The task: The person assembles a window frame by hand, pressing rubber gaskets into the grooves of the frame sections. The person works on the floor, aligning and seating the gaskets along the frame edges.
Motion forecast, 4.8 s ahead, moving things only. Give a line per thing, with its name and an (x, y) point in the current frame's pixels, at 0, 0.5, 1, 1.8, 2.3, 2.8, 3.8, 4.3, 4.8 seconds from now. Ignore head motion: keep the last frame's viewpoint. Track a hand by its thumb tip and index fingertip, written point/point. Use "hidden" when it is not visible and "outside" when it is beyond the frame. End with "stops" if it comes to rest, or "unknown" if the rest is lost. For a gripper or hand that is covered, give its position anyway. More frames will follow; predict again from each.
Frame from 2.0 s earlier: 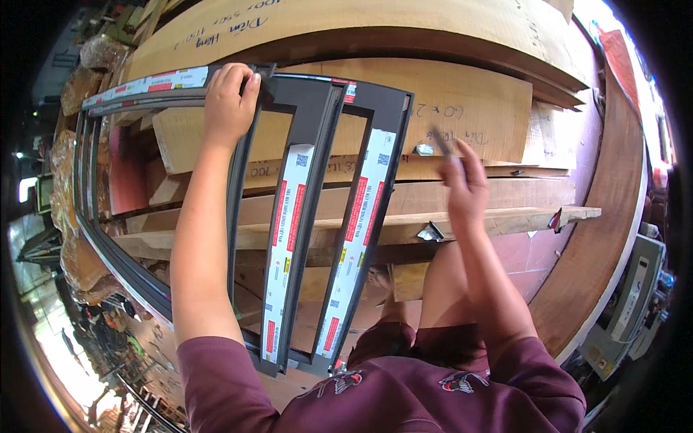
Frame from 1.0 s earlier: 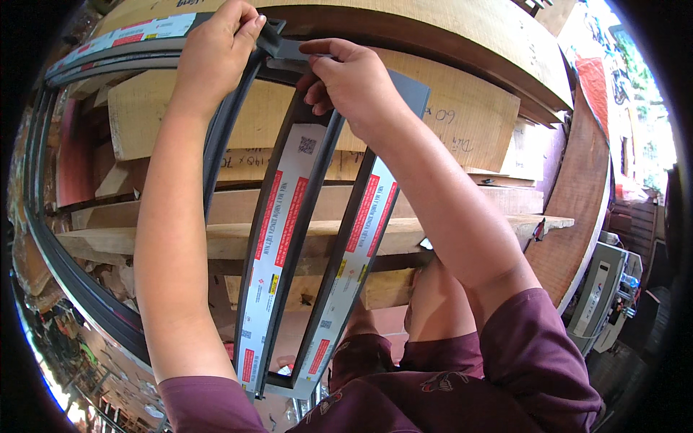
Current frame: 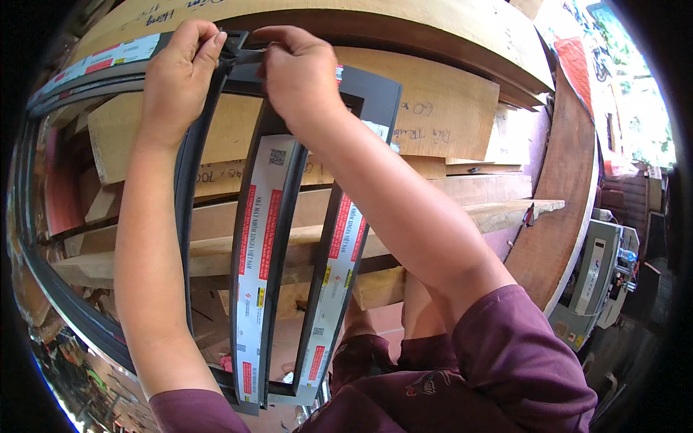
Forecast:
dark aluminium window frame with white and red tape: (110, 206) (108, 214) (108, 214) (108, 214) (108, 214) (108, 214) (95, 214) (90, 194) (90, 194)
small flat cutting blade: (251, 55) (313, 8) (287, 16) (312, 36) (332, 53) (338, 43) (437, 153) (433, 155) (424, 150)
short piece of black rubber gasket: (231, 45) (187, 10) (211, 13) (236, 10) outside outside outside stops
left hand: (220, 33)/(210, 38) (159, 18)/(181, 21) (140, 25)/(179, 17) (173, 13)/(198, 15) (204, 12)/(208, 15) (214, 8)/(211, 14) (206, 27)/(206, 34) (250, 85)/(249, 82) (394, 335)/(395, 319)
right hand: (275, 43)/(260, 35) (305, 42)/(304, 23) (232, 81)/(281, 38) (250, 52)/(283, 54) (267, 134)/(305, 40) (278, 112)/(322, 26) (409, 172)/(428, 159) (406, 174)/(422, 162) (396, 168)/(408, 159)

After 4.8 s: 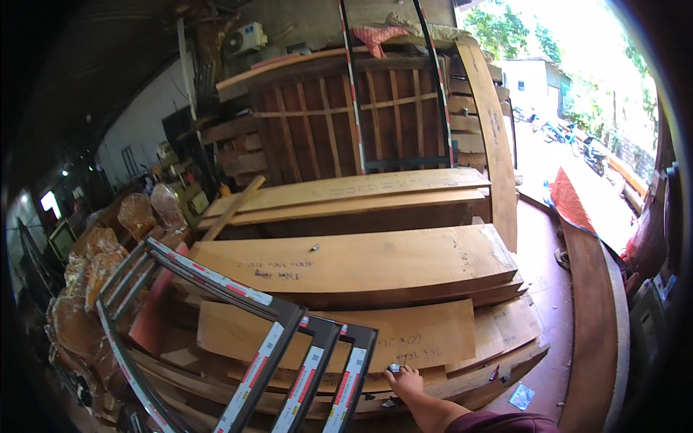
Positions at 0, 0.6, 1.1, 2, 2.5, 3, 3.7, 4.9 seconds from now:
dark aluminium window frame with white and red tape: (189, 336) (189, 336) (189, 336) (216, 364) (239, 378) (238, 368) (253, 382) (289, 403)
small flat cutting blade: (406, 362) (409, 363) outside outside (400, 409) (386, 423) outside outside
right hand: (386, 373)/(400, 369) (398, 378)/(402, 369) outside outside outside/(388, 412) outside outside outside

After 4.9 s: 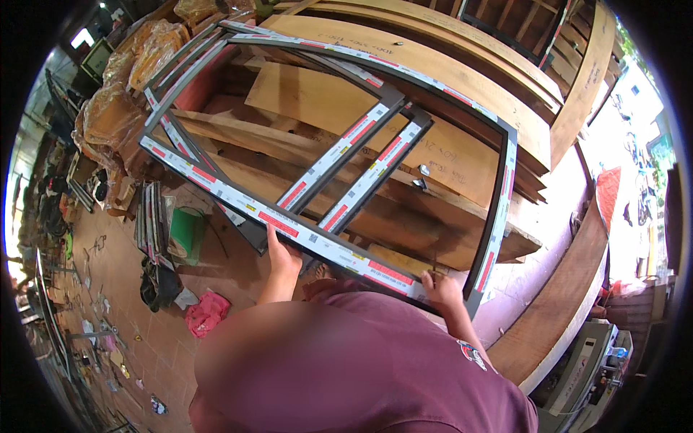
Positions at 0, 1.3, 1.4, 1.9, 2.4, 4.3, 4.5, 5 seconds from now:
dark aluminium window frame with white and red tape: (336, 152) (304, 268) (303, 285) (348, 377) (328, 365) (502, 291) (507, 274) (511, 274)
small flat cutting blade: (434, 266) (499, 363) (489, 374) outside hidden hidden hidden hidden
left hand: (264, 224)/(285, 214) (153, 173)/(151, 176) (153, 168)/(153, 169) (145, 141)/(147, 139) outside (345, 316)/(334, 302) (356, 322)/(339, 301) (367, 335)/(340, 321)
right hand: (425, 274)/(433, 279) (482, 392)/(486, 383) (474, 400)/(476, 391) outside outside outside outside (534, 391)/(524, 392)

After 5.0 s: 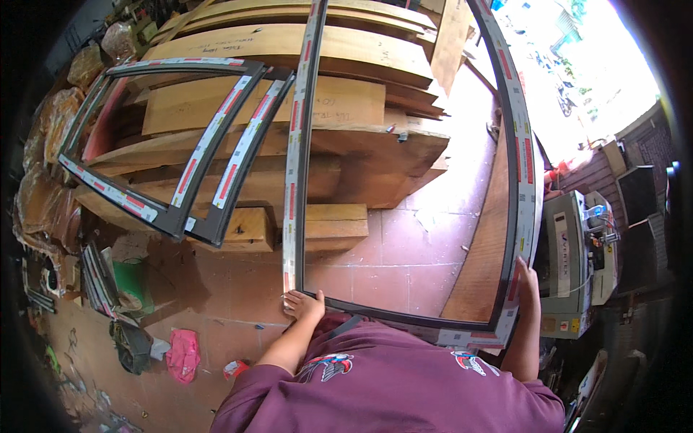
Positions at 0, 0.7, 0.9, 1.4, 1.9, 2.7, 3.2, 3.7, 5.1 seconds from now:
dark aluminium window frame with white and red tape: (406, 146) (389, 162) (388, 158) (377, 135) (383, 118) (381, 112) (374, 119) stops
small flat cutting blade: hidden hidden hidden hidden (488, 221) (483, 200) (501, 208) (451, 172) (438, 185)
left hand: (320, 292)/(287, 291) (318, 304)/(278, 307) (316, 304)/(280, 306) (307, 270)/(275, 263) (302, 232)/(281, 213) (299, 215)/(274, 203) (274, 215)/(271, 223) (303, 222)/(277, 218) (289, 211)/(277, 208)
right hand: (520, 257)/(511, 267) (475, 237)/(467, 248) (471, 234)/(464, 246) (468, 205)/(465, 210) (470, 218)/(481, 218) (463, 196)/(477, 199) (484, 199)/(495, 207) (436, 189)/(444, 177) (430, 199)/(435, 193)

